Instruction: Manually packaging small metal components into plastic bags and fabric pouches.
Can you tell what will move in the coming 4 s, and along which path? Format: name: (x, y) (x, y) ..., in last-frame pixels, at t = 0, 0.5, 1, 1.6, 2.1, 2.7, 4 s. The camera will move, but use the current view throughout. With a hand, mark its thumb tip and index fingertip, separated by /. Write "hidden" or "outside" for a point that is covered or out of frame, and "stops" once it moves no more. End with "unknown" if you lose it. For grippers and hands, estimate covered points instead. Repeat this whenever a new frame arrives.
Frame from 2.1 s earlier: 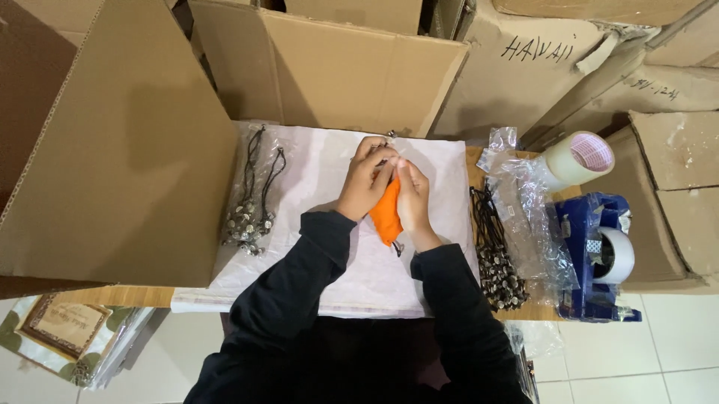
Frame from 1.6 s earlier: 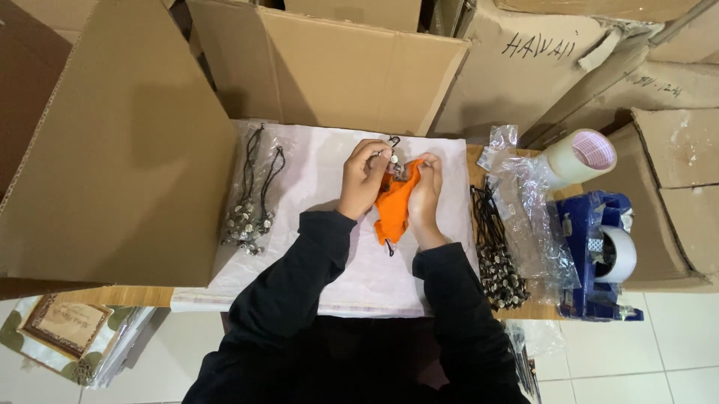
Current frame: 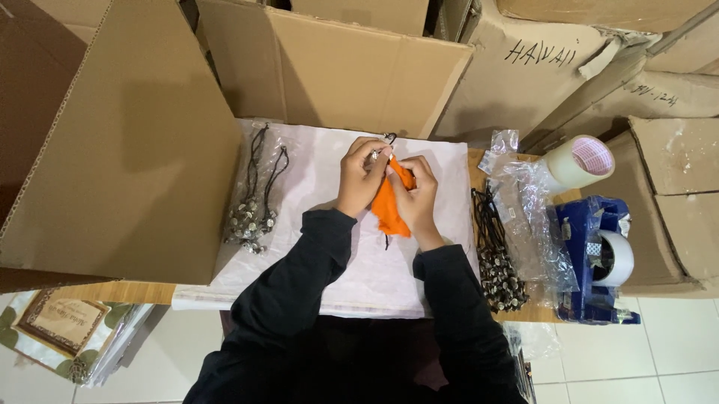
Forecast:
black cord necklace with metal beads: (382, 154) (381, 154) (386, 160) (386, 161) (392, 170) (390, 177) (380, 161)
left hand: (388, 150)/(390, 148) (386, 149)/(388, 148) (392, 154)/(395, 155) (391, 153)/(392, 153) (394, 155)/(397, 154) (395, 160)/(396, 155) (372, 143)/(386, 132)
right hand: (390, 167)/(395, 165) (399, 166)/(406, 165) (413, 164)/(416, 164) (411, 163)/(418, 161) (429, 166)/(435, 161) (400, 163)/(401, 157) (404, 162)/(407, 168)

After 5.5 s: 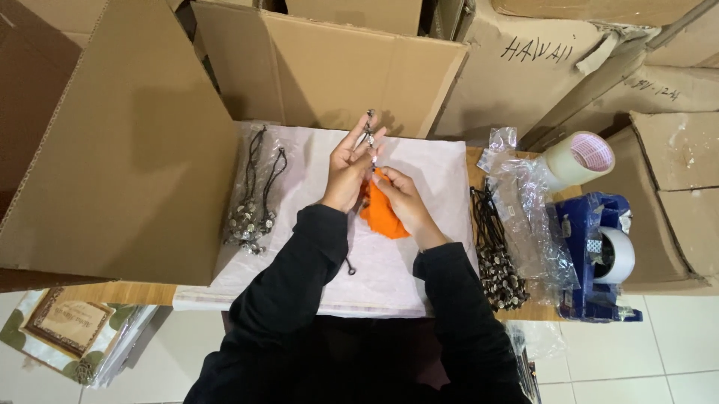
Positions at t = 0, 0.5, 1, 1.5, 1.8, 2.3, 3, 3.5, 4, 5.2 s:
orange cloth: (383, 210) (387, 204) (389, 206) (391, 204) (394, 194) (389, 202) (381, 202) (387, 200) (382, 203) (383, 211)
black cord necklace with metal beads: (370, 151) (384, 161) (385, 160) (383, 165) (381, 164) (377, 160) (374, 155) (374, 157) (373, 156) (370, 163)
left hand: (377, 152)/(366, 115) (384, 151)/(389, 137) (397, 162)/(402, 151) (383, 151)/(389, 143) (387, 155)/(390, 146) (391, 159)/(392, 152) (385, 153)/(386, 151) (381, 152)/(383, 147) (381, 152)/(382, 146) (386, 154)/(388, 150)
right hand: (370, 178)/(364, 176) (399, 160)/(385, 167) (400, 159)/(387, 167) (401, 162)/(399, 165) (410, 157)/(406, 155) (394, 165)/(388, 163) (390, 166)/(388, 189) (403, 160)/(393, 166) (391, 163)/(384, 169) (385, 168)/(378, 170)

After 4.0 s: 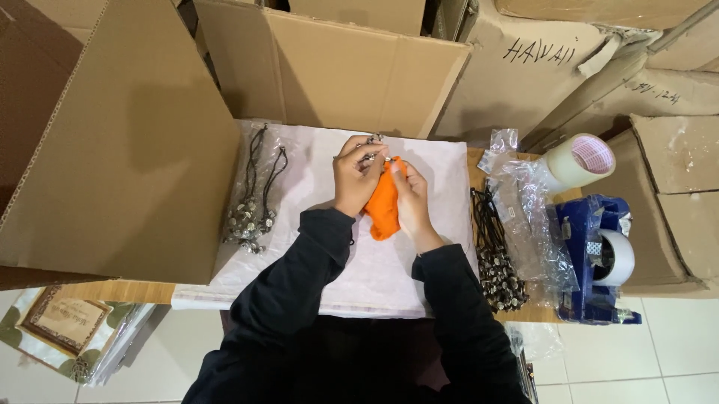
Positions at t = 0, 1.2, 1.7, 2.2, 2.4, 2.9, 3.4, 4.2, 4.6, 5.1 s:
right hand: (393, 163)/(386, 169) (387, 168)/(380, 170) (405, 165)/(396, 164) (389, 169)/(388, 161) (391, 167)/(384, 162) (405, 163)/(395, 158) (399, 165)/(384, 176) (391, 165)/(392, 159) (395, 166)/(403, 160) (402, 160)/(407, 164)

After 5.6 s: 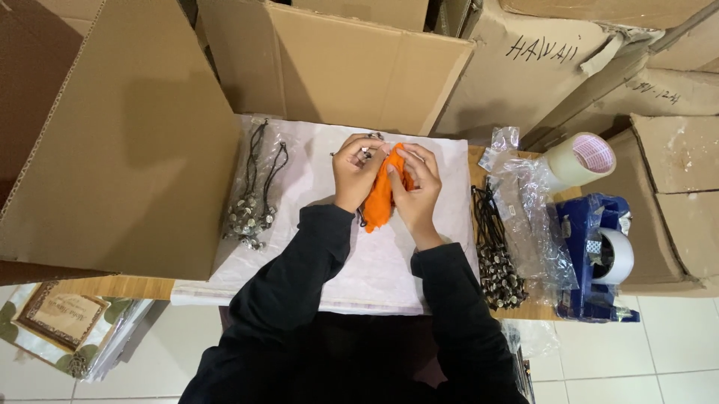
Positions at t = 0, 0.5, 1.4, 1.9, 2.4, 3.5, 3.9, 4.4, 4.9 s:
black cord necklace with metal beads: (367, 153) (374, 152) (373, 145) (380, 154) (382, 153) (379, 154) (378, 152) stops
left hand: (386, 147)/(383, 143) (390, 149)/(388, 147) (383, 143)/(380, 139) (397, 152)/(398, 145) (397, 154)/(400, 146) (395, 152)/(399, 150) (390, 149)/(394, 149) (391, 151)/(396, 149) (378, 141)/(382, 143)
right hand: (392, 166)/(400, 149) (405, 159)/(392, 164) (393, 161)/(387, 159) (415, 155)/(407, 152) (409, 156)/(406, 150) (399, 158)/(389, 162) (396, 159)/(385, 165) (395, 162)/(386, 167) (412, 156)/(401, 159)

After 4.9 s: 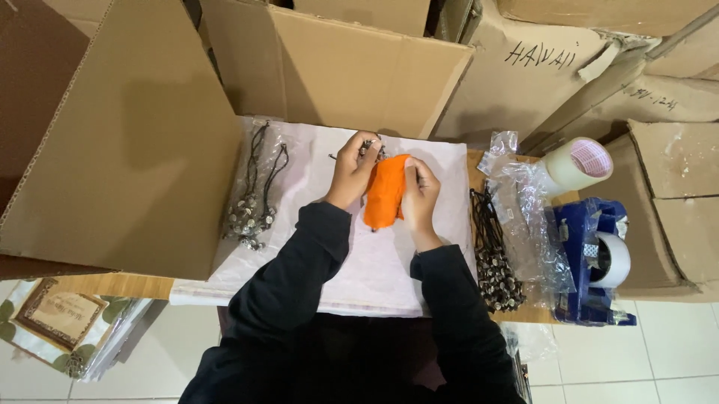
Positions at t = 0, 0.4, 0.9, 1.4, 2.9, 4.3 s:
left hand: (377, 144)/(381, 146) (387, 151)/(392, 150) (393, 153)/(397, 152) (390, 155)/(393, 154) (384, 148)/(386, 148) (381, 144)/(386, 144)
right hand: (411, 159)/(400, 162) (412, 158)/(418, 153) (402, 160)/(397, 148) (395, 164)/(392, 163) (398, 165)/(392, 158) (422, 159)/(414, 162)

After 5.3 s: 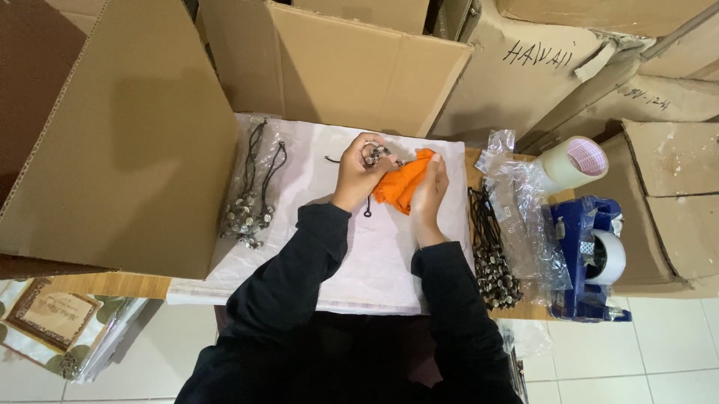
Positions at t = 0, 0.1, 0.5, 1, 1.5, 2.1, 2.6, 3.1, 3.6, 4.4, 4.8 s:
orange cloth: (402, 183) (400, 184) (381, 182) (385, 187) (384, 189) (381, 200) (382, 199) (385, 187) (386, 188) (384, 192) (383, 196)
right hand: (435, 153)/(418, 156) (429, 154)/(429, 148) (393, 161)/(394, 152) (395, 160)/(395, 162) (392, 161)/(392, 163) (390, 160)/(380, 162) (393, 157)/(394, 170) (393, 159)/(402, 160) (399, 160)/(399, 157) (392, 168)/(387, 156) (387, 164)/(388, 157)

